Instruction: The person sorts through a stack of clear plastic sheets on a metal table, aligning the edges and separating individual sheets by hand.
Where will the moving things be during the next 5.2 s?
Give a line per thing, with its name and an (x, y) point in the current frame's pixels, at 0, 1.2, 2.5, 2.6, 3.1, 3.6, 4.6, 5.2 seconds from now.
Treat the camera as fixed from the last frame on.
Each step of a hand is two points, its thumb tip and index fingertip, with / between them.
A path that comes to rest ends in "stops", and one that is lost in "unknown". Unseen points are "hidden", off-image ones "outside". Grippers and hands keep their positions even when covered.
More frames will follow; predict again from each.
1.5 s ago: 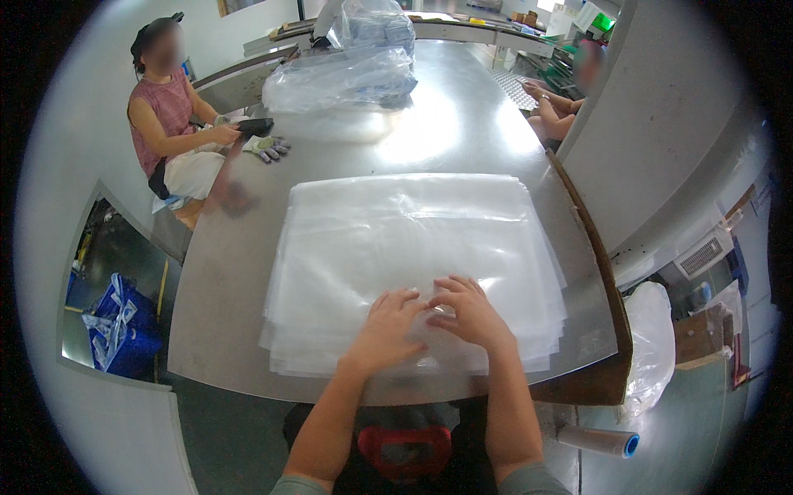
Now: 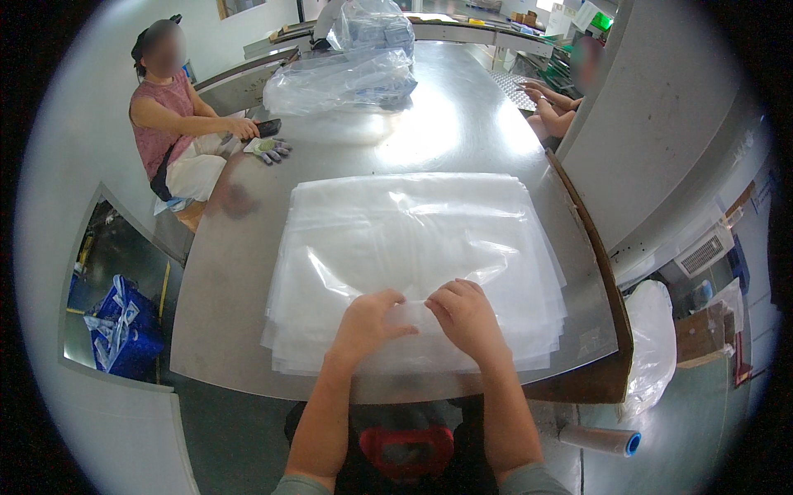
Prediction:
left hand: (407, 318)/(399, 300) (411, 314)/(404, 311) (418, 312)/(411, 310) (423, 311)/(416, 308) (423, 308)/(418, 307) (434, 312)/(427, 307) (428, 309)/(421, 308) (429, 305)/(427, 300)
right hand: (432, 304)/(436, 303) (430, 307)/(435, 304) (451, 296)/(452, 295) (442, 300)/(446, 299) (474, 293)/(472, 287) (463, 300)/(466, 297) (498, 308)/(514, 295) (474, 303)/(479, 304)

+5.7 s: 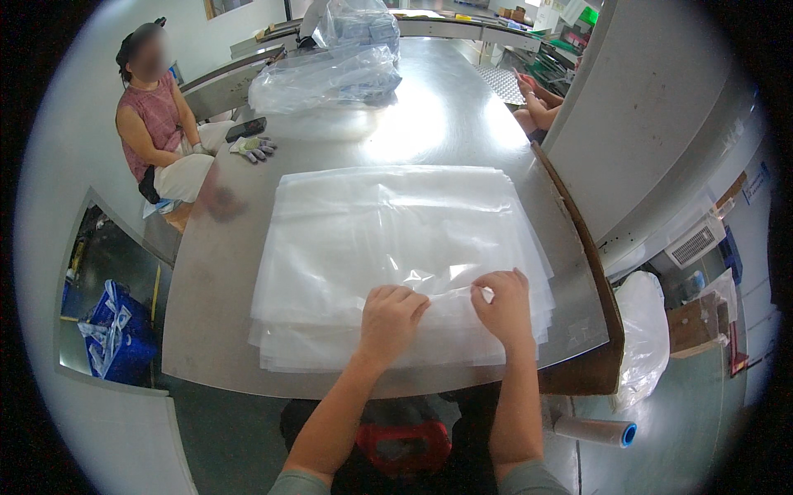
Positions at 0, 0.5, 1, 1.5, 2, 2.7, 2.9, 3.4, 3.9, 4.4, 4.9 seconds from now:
left hand: (428, 305)/(423, 301) (422, 299)/(415, 299) (424, 301)/(417, 302) (428, 304)/(416, 304) (436, 309)/(431, 293) (438, 304)/(434, 299) (438, 304)/(439, 292) (444, 310)/(447, 296) (447, 310)/(444, 306) (425, 313)/(415, 295) (337, 301)/(336, 296)
right hand: (474, 288)/(480, 287) (495, 276)/(519, 275) (501, 267)/(506, 264) (500, 267)/(505, 263) (477, 274)/(481, 275) (468, 291)/(472, 271) (467, 288)/(470, 272) (456, 302)/(455, 287) (457, 302)/(452, 289) (501, 270)/(492, 261) (535, 267)/(523, 257)

